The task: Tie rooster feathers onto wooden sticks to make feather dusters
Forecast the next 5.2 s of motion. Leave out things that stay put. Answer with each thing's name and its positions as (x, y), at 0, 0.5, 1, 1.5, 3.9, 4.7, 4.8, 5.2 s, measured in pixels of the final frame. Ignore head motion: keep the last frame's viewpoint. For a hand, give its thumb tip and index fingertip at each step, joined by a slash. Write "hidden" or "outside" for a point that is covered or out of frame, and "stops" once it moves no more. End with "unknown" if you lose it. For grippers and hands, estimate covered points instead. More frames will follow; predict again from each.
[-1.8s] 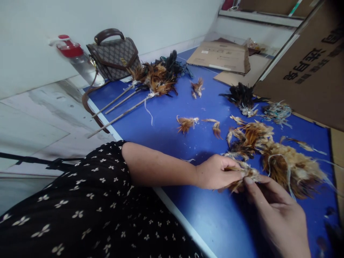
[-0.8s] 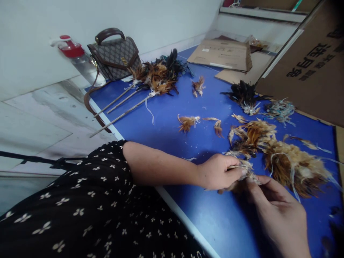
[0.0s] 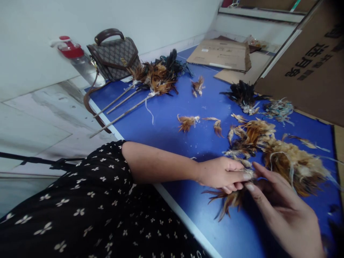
small reddish-brown feather tuft: (247, 174) (241, 188) (244, 174) (245, 164) (246, 159) (243, 169) (244, 170) (245, 175)
short white tying string: hidden hidden hidden (326, 250) (311, 212) (246, 178) (246, 179) (251, 181)
left hand: (269, 183)/(244, 182) (270, 196)/(247, 196) (266, 177)/(250, 183) (256, 162)/(246, 170) (255, 161)/(249, 168) (248, 171)/(242, 180) (250, 175)/(241, 181) (250, 179)/(240, 183)
right hand: (249, 186)/(254, 165) (250, 187)/(248, 188) (253, 186)/(253, 170) (309, 199)/(306, 190) (304, 207)/(310, 206) (246, 185)/(249, 180) (247, 184)/(250, 179) (258, 188)/(257, 184)

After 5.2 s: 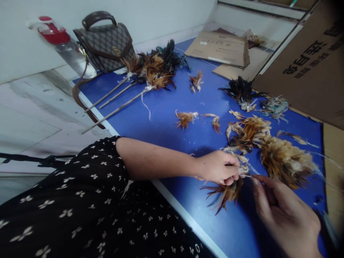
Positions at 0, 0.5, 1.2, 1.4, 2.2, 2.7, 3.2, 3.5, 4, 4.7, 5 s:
small reddish-brown feather tuft: (242, 171) (243, 190) (241, 164) (234, 146) (249, 164) (242, 174) (250, 181) (240, 180) (246, 174) (252, 198) (242, 172)
short white tying string: (248, 176) (245, 185) (247, 173) (247, 169) (244, 175) (244, 182) (254, 183) (250, 181) (244, 178) (253, 197) (253, 190)
left hand: (247, 175)/(237, 178) (241, 194)/(236, 196) (243, 169)/(236, 175) (239, 147)/(237, 154) (253, 169)/(243, 173) (240, 179)/(234, 182) (253, 189)/(246, 188) (238, 185)/(229, 185) (245, 177)/(233, 178) (245, 202)/(238, 202) (238, 174)/(233, 178)
right hand: (254, 182)/(254, 179) (250, 187)/(249, 186) (248, 190)/(244, 186) (254, 188)/(253, 187) (244, 189)/(242, 188) (251, 193)/(250, 191) (253, 189)/(250, 190) (244, 193)/(240, 192) (242, 190)/(239, 189) (253, 190)/(250, 197) (238, 190)/(236, 194)

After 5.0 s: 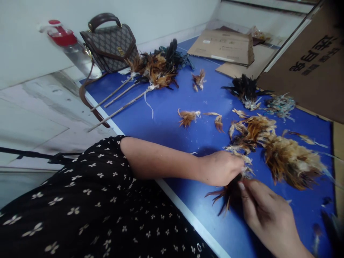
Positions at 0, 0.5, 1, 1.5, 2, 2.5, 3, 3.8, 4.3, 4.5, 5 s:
small reddish-brown feather tuft: (245, 171) (255, 176) (243, 174) (253, 175) (244, 181) (244, 188) (245, 188) (239, 189) (230, 201) (231, 204) (238, 192)
short white tying string: (257, 189) (257, 179) (252, 186) (248, 194) (250, 192) (249, 195) (250, 190) (256, 189) (249, 197) (249, 194) (249, 178)
left hand: (241, 174)/(235, 178) (257, 178)/(249, 182) (236, 176)/(235, 179) (254, 173)/(249, 182) (250, 173)/(255, 175) (249, 183)/(250, 192) (256, 185)/(256, 191) (253, 190)/(249, 179) (248, 206)/(244, 197) (254, 214)/(245, 198) (261, 197)/(246, 181)
right hand: (240, 189)/(239, 193) (252, 185)/(246, 185) (239, 188)/(237, 191) (251, 181)/(252, 171) (256, 181)/(255, 176) (251, 184)/(247, 180) (256, 182)/(250, 185) (265, 190)/(266, 199) (254, 187)/(254, 195) (254, 182)/(252, 184) (251, 192)/(251, 193)

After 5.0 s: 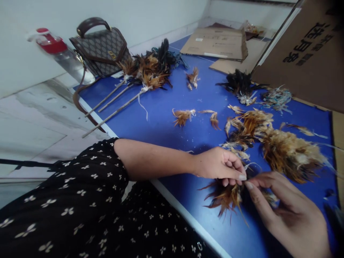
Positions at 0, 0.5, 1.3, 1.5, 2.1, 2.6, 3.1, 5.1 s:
small reddish-brown feather tuft: (235, 189) (236, 186) (236, 183) (236, 183) (241, 180) (239, 186) (228, 180) (237, 186)
short white tying string: (246, 174) (246, 174) (253, 173) (253, 174) (252, 174) (245, 178) (240, 176) (243, 180)
left hand: (258, 193)/(244, 177) (252, 190)/(240, 175) (248, 178)/(243, 176) (247, 177)/(242, 175) (255, 175)/(240, 167) (256, 182)/(239, 169) (245, 170)/(235, 164) (240, 185)/(237, 179)
right hand: (249, 188)/(249, 189) (246, 181)/(245, 174) (243, 177)/(244, 170) (246, 178)/(246, 177) (250, 179)/(247, 182) (249, 180)/(249, 186) (246, 181)/(247, 184) unknown

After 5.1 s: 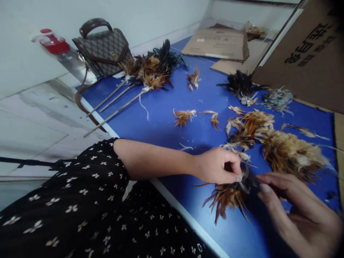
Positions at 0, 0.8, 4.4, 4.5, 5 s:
large brown feather bundle: (227, 196) (227, 196) (233, 197) (234, 199) (240, 179)
small reddish-brown feather tuft: (236, 187) (237, 186) (172, 92) stops
short white tying string: (243, 181) (244, 181) (182, 90) stops
left hand: (240, 186)/(237, 179) (246, 178)/(240, 181) (230, 182)/(218, 178) (234, 185)/(221, 181) (256, 176)/(235, 164)

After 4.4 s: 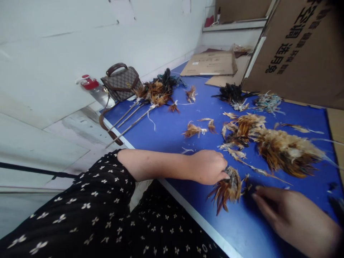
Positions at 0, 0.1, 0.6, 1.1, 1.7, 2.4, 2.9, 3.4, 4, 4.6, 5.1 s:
large brown feather bundle: (228, 186) (228, 188) (230, 167) (227, 157) (226, 168) (223, 169) (224, 170) (223, 169) (223, 171) (224, 173) (221, 179)
thin wooden stick: (266, 174) (266, 174) (266, 174) (266, 174) (242, 164) (237, 163) (235, 164) (233, 164) (230, 165) (235, 164) (232, 162)
left hand: (229, 177)/(217, 175) (232, 180)/(221, 178) (247, 167)/(230, 161) (237, 156)/(229, 154) (241, 165)/(234, 171) (240, 165)/(231, 168) (234, 166)/(235, 171) (236, 162)/(234, 170) (235, 165)/(233, 175) (239, 167)/(235, 176) (238, 174)/(235, 182)

